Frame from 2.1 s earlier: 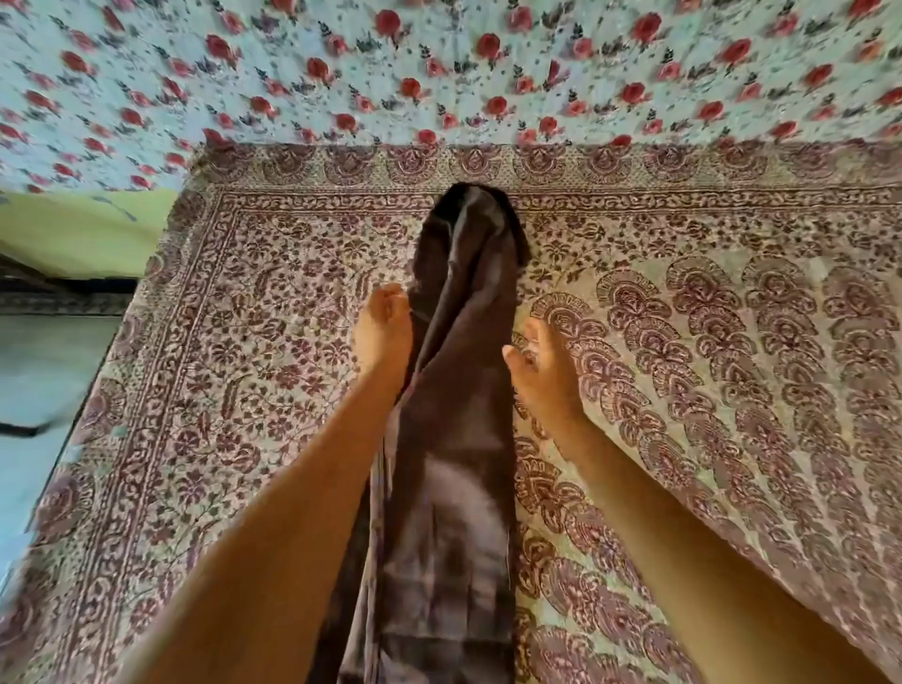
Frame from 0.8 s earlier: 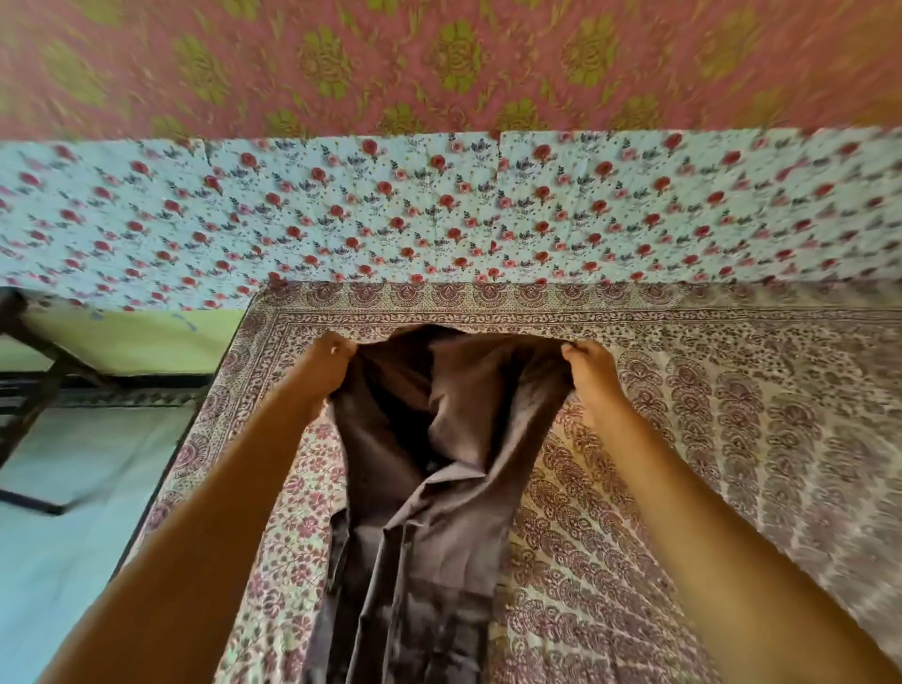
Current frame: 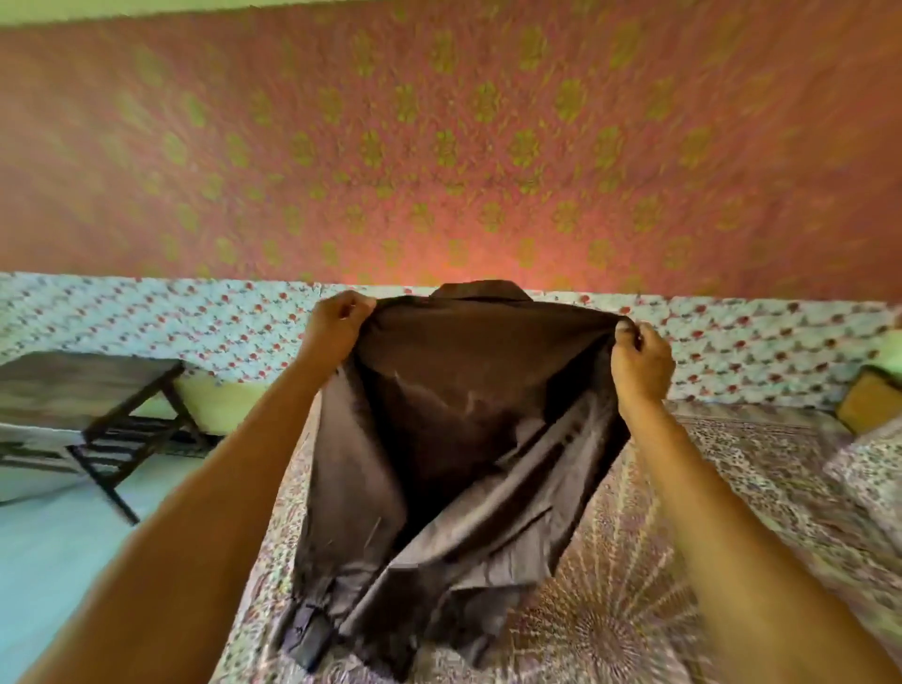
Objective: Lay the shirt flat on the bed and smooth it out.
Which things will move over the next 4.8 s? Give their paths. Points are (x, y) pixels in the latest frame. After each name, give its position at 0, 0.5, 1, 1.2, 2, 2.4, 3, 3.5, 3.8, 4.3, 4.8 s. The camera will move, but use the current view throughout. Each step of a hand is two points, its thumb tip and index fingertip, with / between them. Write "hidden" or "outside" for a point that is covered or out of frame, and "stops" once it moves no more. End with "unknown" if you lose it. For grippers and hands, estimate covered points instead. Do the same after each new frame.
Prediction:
dark brown long-sleeved shirt: (451, 472) (585, 463) (554, 520) (546, 539) (529, 552) (524, 559) (524, 545) (528, 519) (527, 527) (527, 529) (526, 571)
left hand: (370, 299)/(376, 317) (393, 170)/(375, 212) (466, 387)/(463, 397) (471, 413)/(471, 416) (475, 454)/(476, 449) (486, 476)/(484, 463) (520, 447)/(504, 452) (510, 439)/(514, 429) (520, 439)/(514, 449) (514, 444)/(516, 443) (495, 495)/(490, 481)
right hand: (626, 322)/(618, 340) (790, 207)/(793, 252) (676, 423)/(681, 415) (663, 468)/(643, 459) (593, 478)/(598, 473) (569, 492)/(577, 483) (548, 448)/(559, 458) (549, 434)/(548, 445) (552, 437)/(555, 435) (550, 447)/(553, 441) (551, 506)/(560, 491)

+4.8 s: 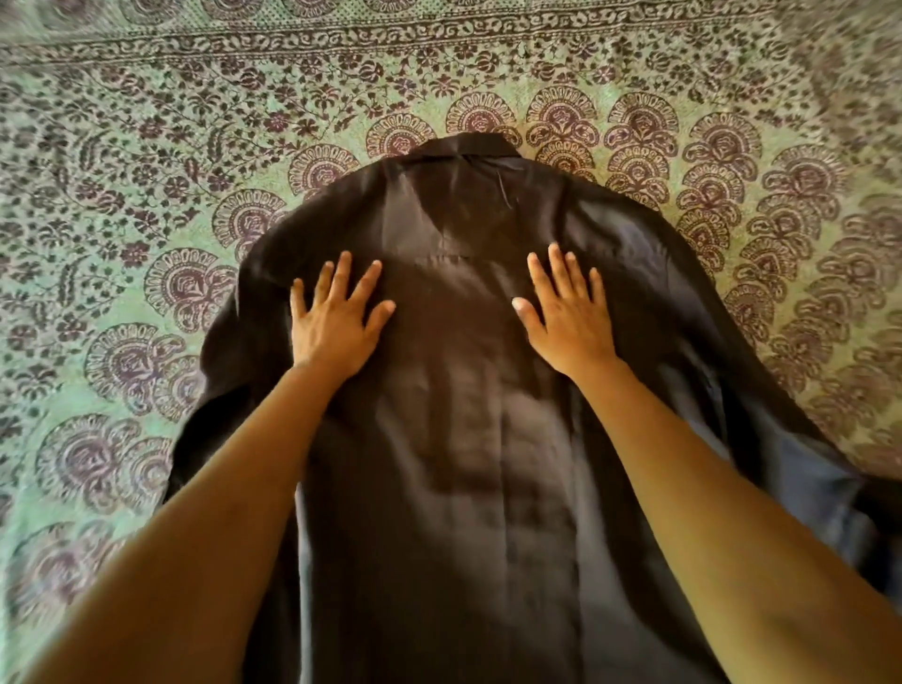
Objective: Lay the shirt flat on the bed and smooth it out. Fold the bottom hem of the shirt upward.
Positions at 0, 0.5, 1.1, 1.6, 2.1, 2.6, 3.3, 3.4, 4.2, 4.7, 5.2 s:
dark brown long-sleeved shirt: (472, 437) (502, 509) (431, 546) (426, 586) (497, 556) (499, 621) (491, 662) (494, 660) (489, 631) outside outside
left hand: (389, 302)/(375, 263) (308, 569)/(293, 507) outside outside outside outside outside outside outside outside outside
right hand: (518, 300)/(535, 257) (498, 542)/(511, 482) (218, 645)/(229, 589) outside/(288, 638) outside outside outside outside outside outside outside

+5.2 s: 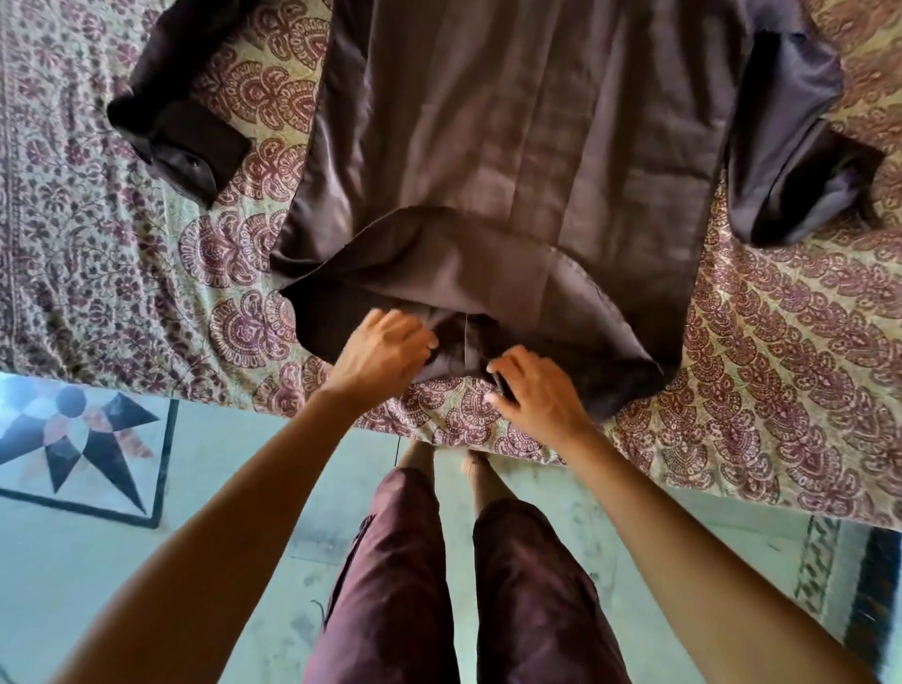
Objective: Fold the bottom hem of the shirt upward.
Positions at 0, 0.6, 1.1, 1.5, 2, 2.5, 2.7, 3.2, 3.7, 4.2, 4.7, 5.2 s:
dark brown long-sleeved shirt: (514, 169) (500, 166) (499, 181) (496, 189) (498, 197) (500, 201) (500, 201) (493, 206) (494, 208) (494, 211) (494, 213) (490, 223)
left hand: (423, 349)/(424, 343) (422, 363)/(438, 355) (420, 403)/(451, 375) (445, 391)/(446, 401) (406, 439)/(439, 430) (343, 352)/(348, 317) (317, 368)/(295, 330) (322, 345)/(323, 305) (295, 336)/(305, 302) (269, 327)/(272, 321) (269, 313)/(257, 305) (264, 312)/(244, 304)
right hand: (493, 395)/(498, 370) (508, 369)/(524, 339) (502, 402)/(497, 369) (503, 403)/(493, 384) (483, 415)/(476, 397) (465, 395)/(467, 367) (466, 399)/(467, 371) (547, 375)/(566, 344) (649, 429)/(657, 412) (640, 435)/(649, 420) (578, 410)/(584, 427) (588, 431)/(606, 429)

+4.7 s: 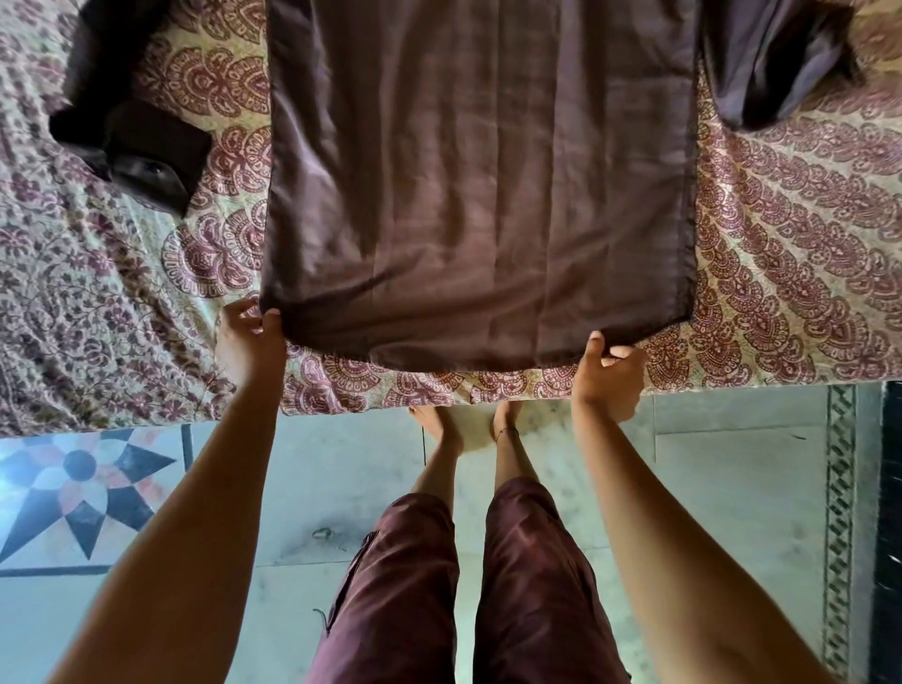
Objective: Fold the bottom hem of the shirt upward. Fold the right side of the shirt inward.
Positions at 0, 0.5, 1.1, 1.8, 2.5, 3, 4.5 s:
left hand: (275, 312)/(259, 307) (270, 311)/(246, 307) (300, 326)/(254, 297) (280, 251)/(240, 216) (410, 243)/(388, 197) (455, 273)/(440, 232) (338, 74)/(335, 29)
right hand: (608, 335)/(616, 352) (623, 352)/(639, 347) (493, 346)/(524, 299) (482, 312)/(497, 267) (510, 284)/(536, 245) (609, 284)/(648, 248) (446, 142)/(469, 96)

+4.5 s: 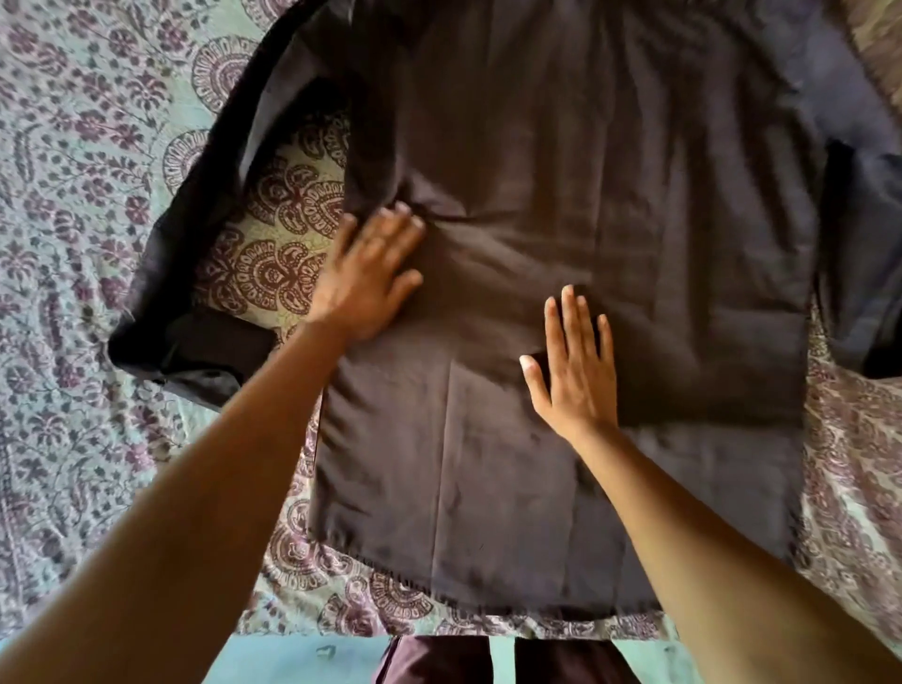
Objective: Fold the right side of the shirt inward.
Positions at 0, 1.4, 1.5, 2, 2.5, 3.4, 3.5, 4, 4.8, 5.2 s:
dark brown long-sleeved shirt: (564, 268) (571, 194) (573, 192) (562, 216) (573, 251) stops
left hand: (418, 273)/(417, 223) (223, 2)/outside (213, 9)/outside outside (411, 11)/outside (468, 204)/(459, 155) (455, 264)/(454, 215) (462, 335)/(441, 286) (405, 358)/(361, 326) (355, 469)/(304, 451)
right hand: (528, 351)/(555, 300) (406, 65)/(420, 14) (410, 59)/(422, 17) outside (441, 30)/outside (501, 174)/(514, 124) (521, 210)/(540, 164) (506, 285)/(516, 234) (495, 337)/(509, 282) (514, 417)/(528, 361)

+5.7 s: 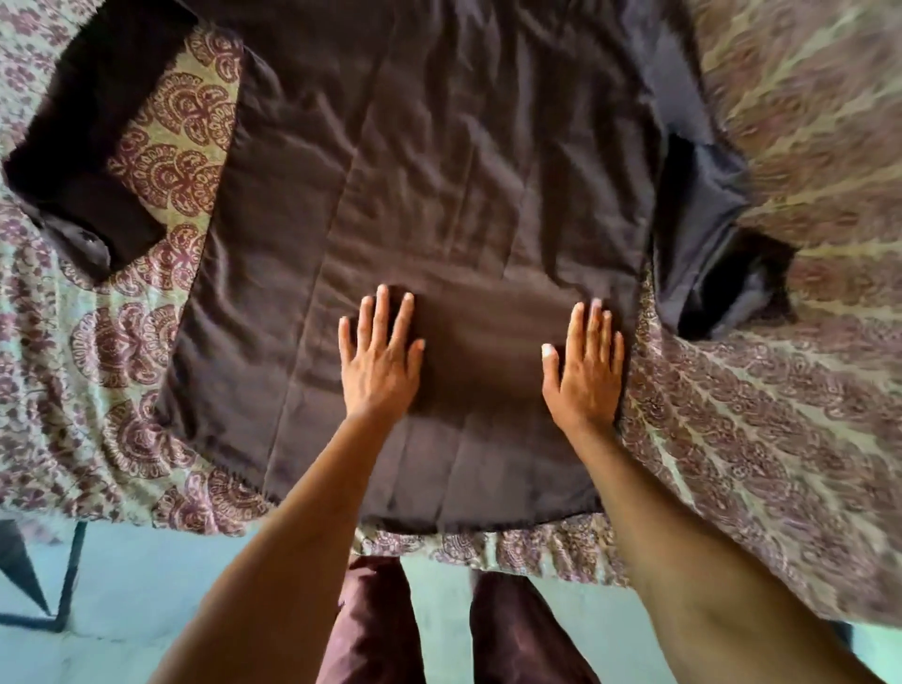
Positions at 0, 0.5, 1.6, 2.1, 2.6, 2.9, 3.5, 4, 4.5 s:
dark brown long-sleeved shirt: (430, 233) (430, 233) (476, 131) (492, 85) (496, 76) (519, 55) (496, 30) (502, 47) (502, 47)
left hand: (417, 342)/(404, 302) (491, 259)/(480, 220) (542, 138)/(536, 115) outside outside outside outside outside (492, 41)/(491, 9)
right hand: (549, 346)/(583, 313) (536, 263)/(552, 225) (789, 178)/(852, 105) outside/(702, 18) outside outside outside outside (567, 72)/(590, 39)

